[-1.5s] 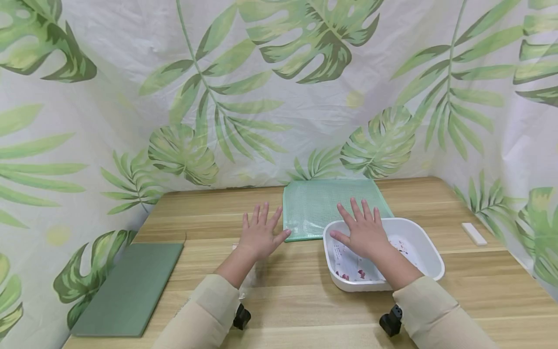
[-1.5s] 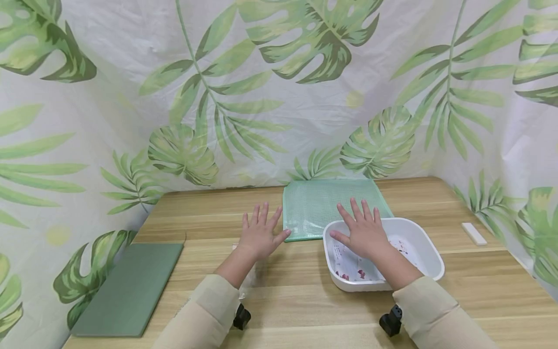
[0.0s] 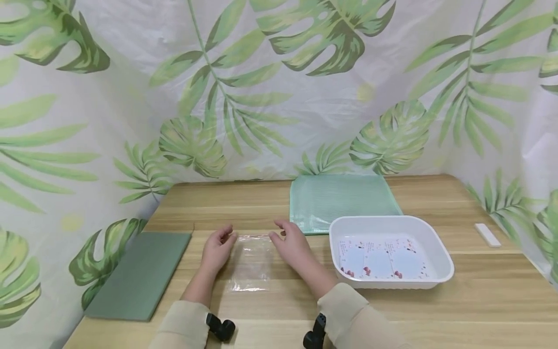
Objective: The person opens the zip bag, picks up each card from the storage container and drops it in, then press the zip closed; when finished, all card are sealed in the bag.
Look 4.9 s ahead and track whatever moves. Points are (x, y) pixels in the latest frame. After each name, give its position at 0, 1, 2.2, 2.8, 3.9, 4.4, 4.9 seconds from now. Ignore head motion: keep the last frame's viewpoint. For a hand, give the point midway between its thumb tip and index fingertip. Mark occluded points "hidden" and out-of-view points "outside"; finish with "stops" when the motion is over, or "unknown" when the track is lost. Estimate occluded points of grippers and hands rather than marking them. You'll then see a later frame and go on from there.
clear zip bag: (251, 263) (250, 265) (276, 244) (294, 240) stops
left hand: (225, 228) (238, 239) (257, 214) (281, 221) (280, 223) (282, 225) (280, 228)
right hand: (263, 226) (261, 234) (282, 231) (291, 236) (288, 240) stops

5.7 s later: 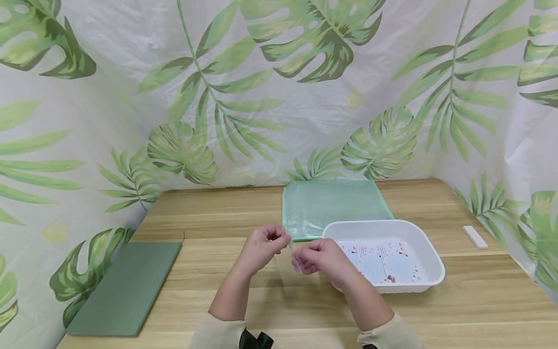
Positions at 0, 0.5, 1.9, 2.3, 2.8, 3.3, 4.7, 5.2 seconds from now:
clear zip bag: (289, 256) (290, 254) (293, 247) (292, 244) (294, 243) (297, 244) (284, 250) (281, 252)
left hand: (276, 240) (281, 231) (277, 230) (272, 232) (274, 234) (288, 232) (290, 244) (291, 247)
right hand: (284, 255) (282, 252) (289, 244) (295, 242) (297, 244) (296, 244) (291, 241) (287, 245)

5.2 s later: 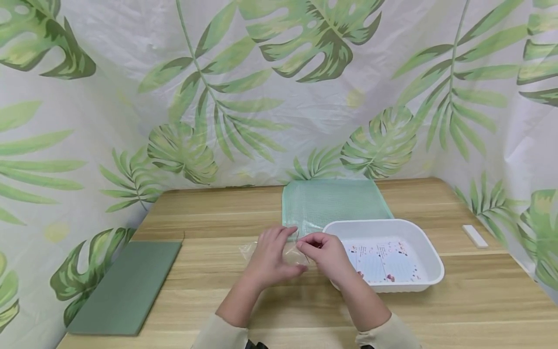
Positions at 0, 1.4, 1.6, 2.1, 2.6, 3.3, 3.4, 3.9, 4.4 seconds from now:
white and blue patterned card: (398, 262) hidden hidden (401, 265) (400, 265) (395, 257) (394, 254) (357, 226) (322, 240)
left hand: (291, 246) (275, 247) stops
right hand: (287, 244) (345, 222) (355, 230) (371, 246) (370, 249) (374, 234) (375, 232) (366, 216) (331, 230)

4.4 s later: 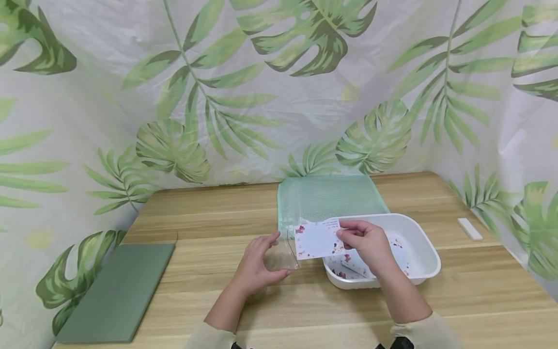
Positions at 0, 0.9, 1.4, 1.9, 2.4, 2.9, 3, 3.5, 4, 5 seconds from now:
white and blue patterned card: (319, 238) (307, 249) (302, 249) (294, 253) (284, 255) (283, 255) (283, 255) (281, 252) (277, 256) (274, 259)
right hand: (327, 228) (314, 234) (308, 233) (297, 237) (289, 246) (288, 249) (288, 249) (289, 247) (283, 255) (368, 244)

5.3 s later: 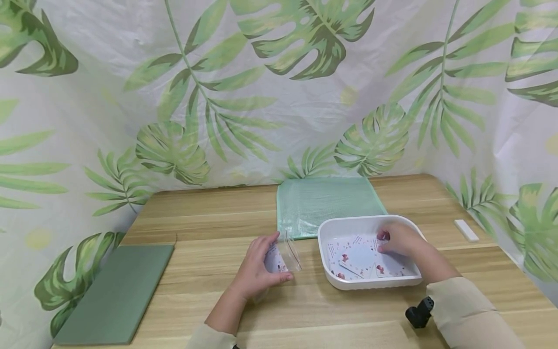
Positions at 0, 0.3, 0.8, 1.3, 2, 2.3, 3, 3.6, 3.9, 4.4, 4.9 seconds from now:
white and blue patterned card: (393, 263) (391, 262) (390, 261) (389, 255) (363, 230) (331, 234) (312, 249) (302, 251) (291, 253) (284, 255) (278, 259)
right hand: (366, 245) (362, 244) (361, 242) (364, 234) (360, 211) (340, 218) (317, 231) (303, 230) (295, 233) (289, 244) (279, 251)

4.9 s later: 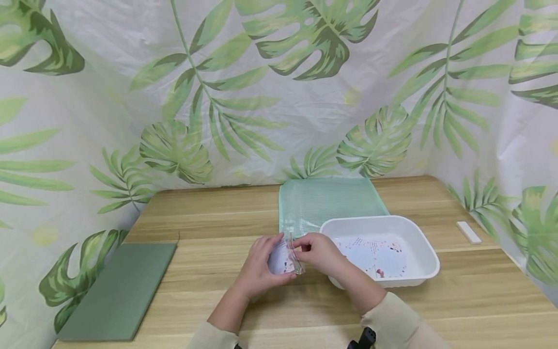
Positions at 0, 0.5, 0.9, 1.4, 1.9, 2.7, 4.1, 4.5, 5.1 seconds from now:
white and blue patterned card: (388, 260) (388, 260) (388, 260) (392, 264) (388, 261) (382, 247) (314, 249) (302, 250) (287, 254)
right hand: (281, 251) (304, 235) (351, 229) (366, 246) (364, 246) (373, 229) (318, 233) (305, 232) (290, 244)

